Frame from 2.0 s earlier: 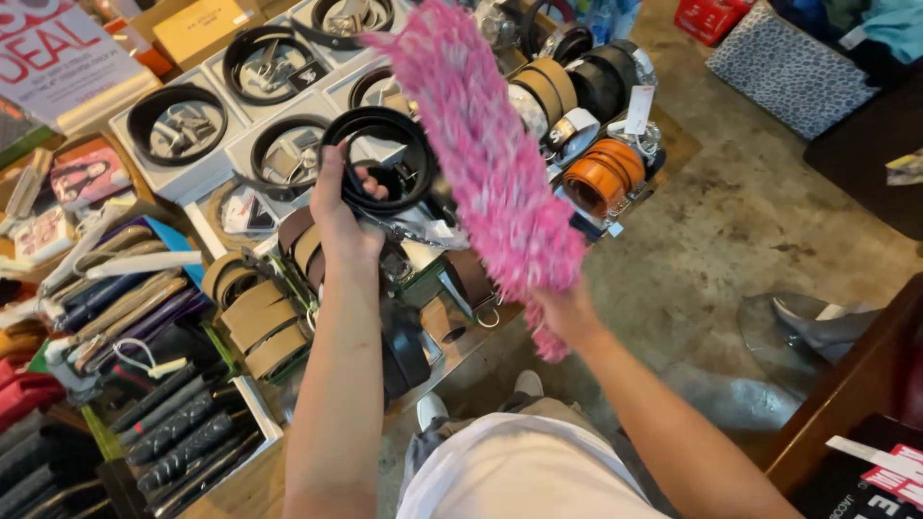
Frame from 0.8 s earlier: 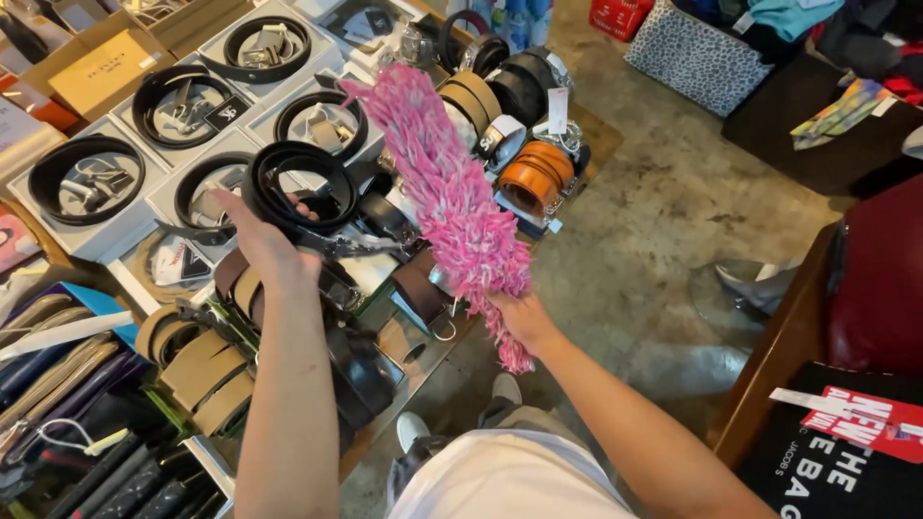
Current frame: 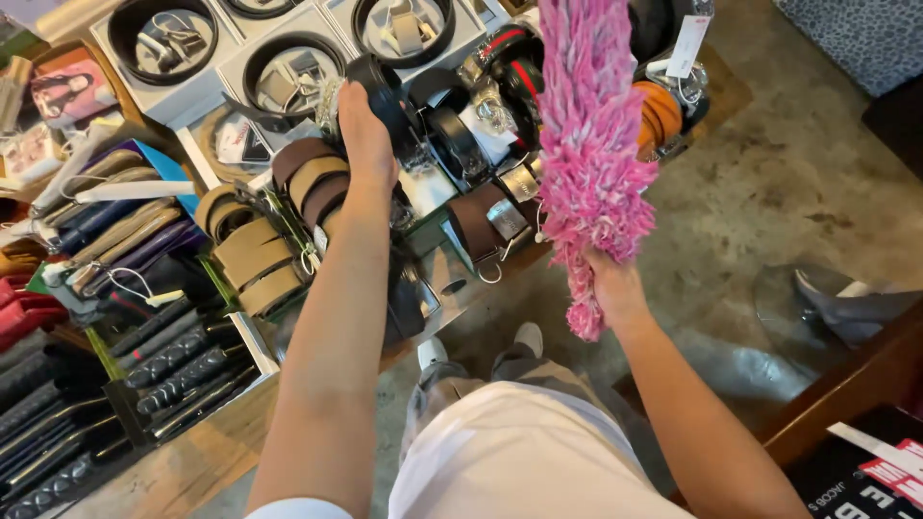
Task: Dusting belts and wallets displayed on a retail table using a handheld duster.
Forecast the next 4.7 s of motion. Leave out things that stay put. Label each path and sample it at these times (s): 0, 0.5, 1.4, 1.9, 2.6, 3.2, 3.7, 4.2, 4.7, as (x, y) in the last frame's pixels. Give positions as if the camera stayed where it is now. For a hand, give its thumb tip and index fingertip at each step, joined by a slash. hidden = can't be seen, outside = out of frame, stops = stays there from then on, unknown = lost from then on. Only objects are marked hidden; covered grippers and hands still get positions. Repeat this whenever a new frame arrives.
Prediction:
pink fluffy duster: (591, 144) (582, 145) (555, 173) (570, 165) (559, 179) (467, 190) (475, 218) (477, 167) (465, 156)
coiled black belt with silver buckle: (384, 107) (416, 176) (387, 169) stops
coiled black belt with wrapped ornate buckle: hidden (357, 119) (368, 119) (367, 120) (361, 98) (334, 124) (302, 142) (337, 98) (335, 124)
left hand: (351, 85)/(362, 76) (399, 144)/(375, 137) (354, 109)/(357, 96) (365, 126)/(354, 91) (350, 93)/(338, 63) (342, 150)/(321, 96) (275, 176)/(253, 130) (327, 168)/(314, 130) (312, 156)/(321, 106)
right hand: (589, 246)/(588, 231) (587, 248)/(578, 250) (565, 278)/(567, 258) (565, 273)/(570, 254) (558, 277)/(561, 258) (516, 277)/(518, 266) (524, 285)/(520, 265) (530, 289)/(521, 281) (523, 285)/(514, 265)

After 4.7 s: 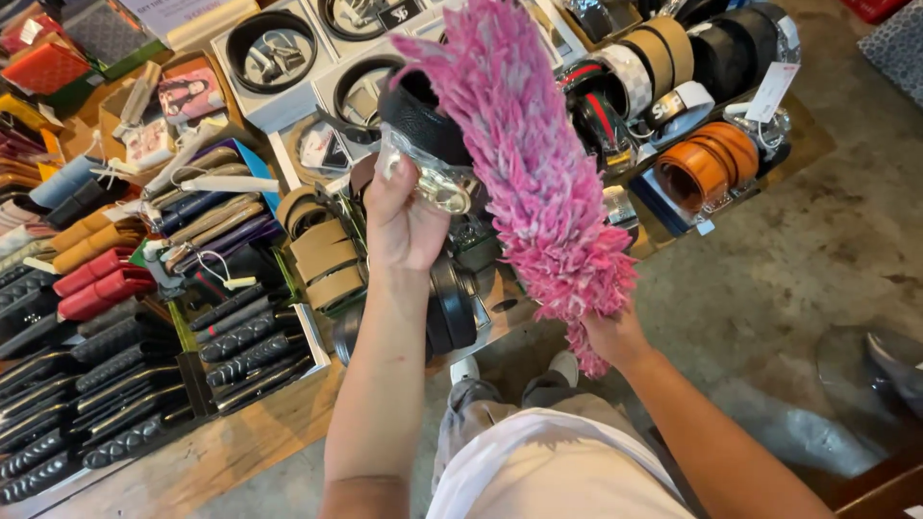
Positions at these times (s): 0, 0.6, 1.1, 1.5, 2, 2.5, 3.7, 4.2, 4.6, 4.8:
pink fluffy duster: (531, 173) (511, 172) (552, 150) (583, 167) (593, 182) (583, 184) (677, 182) (688, 199) (637, 215) (611, 222)
coiled black belt with wrapped ornate buckle: (427, 133) (412, 168) (365, 96) (416, 124) (421, 151) (430, 149) (422, 143) stops
coiled glossy black belt with gold buckle: (503, 153) (503, 153) (503, 153) (503, 153) (503, 153) (503, 153) (502, 152) (501, 150) (499, 127) (491, 141)
left hand: (404, 159)/(415, 115) (430, 176)/(418, 145) (383, 118)/(376, 101) (436, 131)/(419, 120) (452, 139)/(436, 150) (436, 159)/(428, 140) (519, 160)/(484, 149) (505, 156)/(495, 154) (485, 144)/(483, 132) (472, 141)/(474, 135)
right hand: (574, 305)/(567, 284) (587, 317)/(588, 313) (580, 260)/(581, 236) (596, 268)/(601, 250) (598, 276)/(611, 256) (590, 276)/(595, 267) (661, 299)/(664, 282) (677, 309)/(679, 291) (651, 303)/(652, 284) (634, 307)/(634, 289)

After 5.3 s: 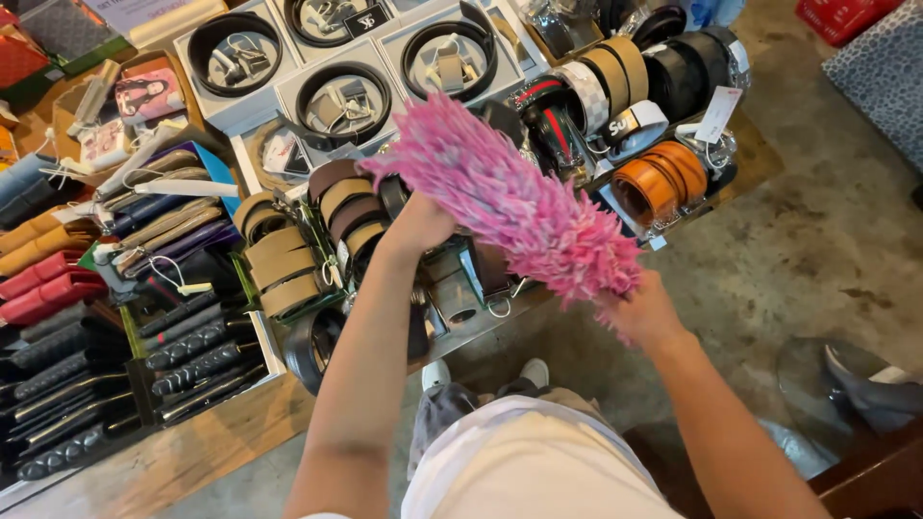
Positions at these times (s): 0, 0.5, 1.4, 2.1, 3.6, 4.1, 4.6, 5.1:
pink fluffy duster: (512, 209) (526, 177) (577, 171) (655, 191) (588, 185) (588, 192) (585, 205) (591, 212)
coiled glossy black belt with gold buckle: (404, 195) (443, 198) (401, 122) (452, 145) (473, 197) stops
coiled matte black fabric belt: (499, 121) (499, 121) (499, 121) (499, 121) (479, 130) (478, 130) (477, 137) (471, 126)
left hand: (475, 199)/(478, 166) (461, 203)/(470, 176) (348, 120)/(379, 110) (462, 147)/(453, 139) (471, 137)/(455, 116) (470, 146)/(460, 120) (468, 147)/(463, 119) (447, 141)/(451, 111)
right hand: (592, 291)/(591, 278) (611, 277)/(604, 255) (590, 287)/(597, 272) (648, 316)/(638, 299) (601, 299)/(598, 284) (593, 308)/(587, 296) stops

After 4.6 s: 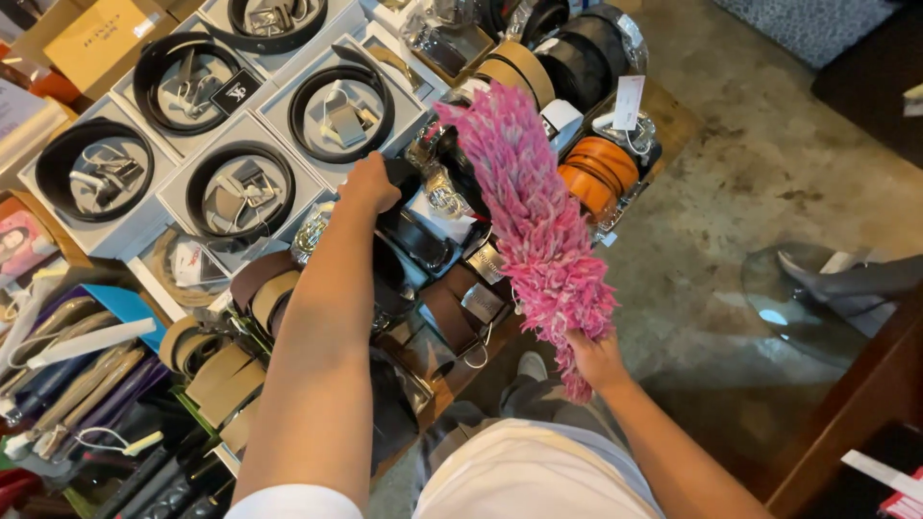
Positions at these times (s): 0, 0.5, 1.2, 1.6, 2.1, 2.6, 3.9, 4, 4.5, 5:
pink fluffy duster: (534, 223) (542, 228) (567, 237) (552, 233) (547, 233) (560, 221) (475, 110) (477, 111) (511, 128) (492, 151)
coiled matte black fabric belt: (399, 179) (390, 176) (390, 178) (386, 175) (387, 177) (385, 176) (376, 207) (380, 213) (417, 240) (426, 273)
left hand: (395, 192)/(378, 163) (371, 200)/(364, 164) (353, 202)/(369, 163) (356, 203)/(375, 166) (354, 205)/(371, 170) (364, 206)/(370, 172) (337, 193)/(340, 171) (334, 203)/(341, 181) (388, 266)/(399, 211) (454, 322)/(445, 257)
right hand: (567, 327)/(562, 315) (570, 324)/(566, 310) (585, 337)/(583, 319) (573, 331)/(571, 312) (568, 330)/(567, 309) (575, 321)/(574, 305) (478, 208)/(482, 177) (477, 213)/(479, 183) (478, 220)/(477, 209) (491, 245)/(486, 225)

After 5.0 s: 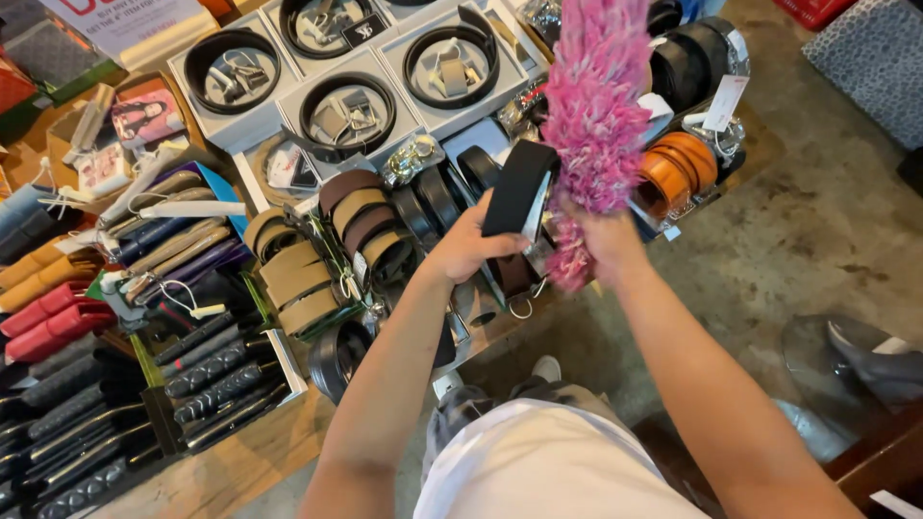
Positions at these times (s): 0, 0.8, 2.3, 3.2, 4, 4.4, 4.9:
pink fluffy duster: (596, 115) (594, 146) (498, 182) (615, 171) (651, 194) (632, 201) (696, 195)
coiled matte black fabric belt: (519, 192) (500, 171) hidden (442, 94) (472, 117) (480, 136) (480, 137)
left hand: (525, 252)/(531, 195) (503, 221)/(500, 195) (433, 153)/(468, 133) (446, 109)/(430, 110) (478, 126)/(453, 118) (493, 150)/(462, 141) (497, 122)/(467, 105)
right hand: (570, 203)/(568, 186) (654, 252)/(653, 232) (566, 299)/(571, 268) (616, 272)/(621, 250) (641, 288)/(650, 268) (627, 291)/(635, 274) (658, 300)/(676, 280)

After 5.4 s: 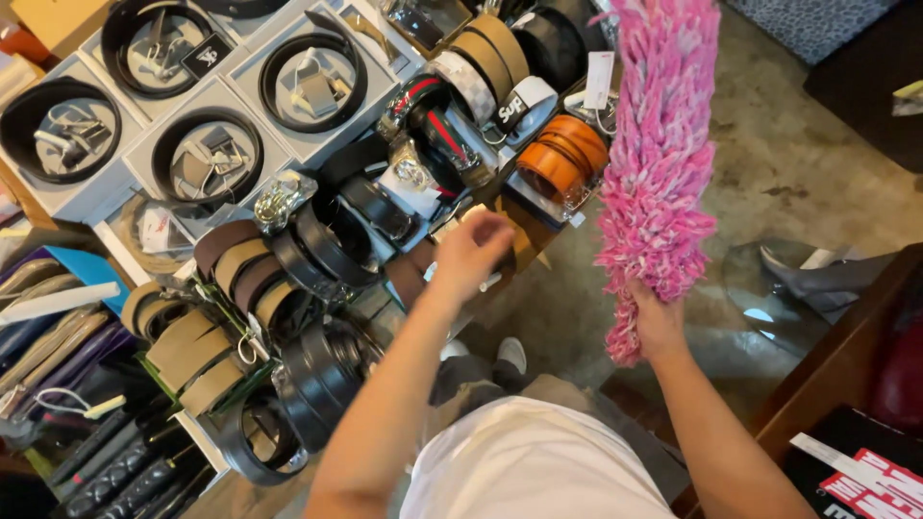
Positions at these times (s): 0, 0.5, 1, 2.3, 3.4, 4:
pink fluffy duster: (658, 166) (691, 178) (650, 121) (591, 131) (563, 120) (623, 87)
coiled orange leather belt: (549, 173) (549, 173) (572, 158) (704, 118) (654, 71) (634, 116)
left hand: (512, 238)/(506, 229) (565, 196)/(564, 197) (553, 175)/(542, 168) (583, 185)/(576, 170) (495, 134)/(527, 126) (510, 147)/(533, 143)
right hand: (630, 276)/(643, 250) (669, 285)/(677, 264) (678, 229)/(690, 204) (695, 182)/(685, 158) (637, 231)/(626, 217) (666, 195)/(655, 189)

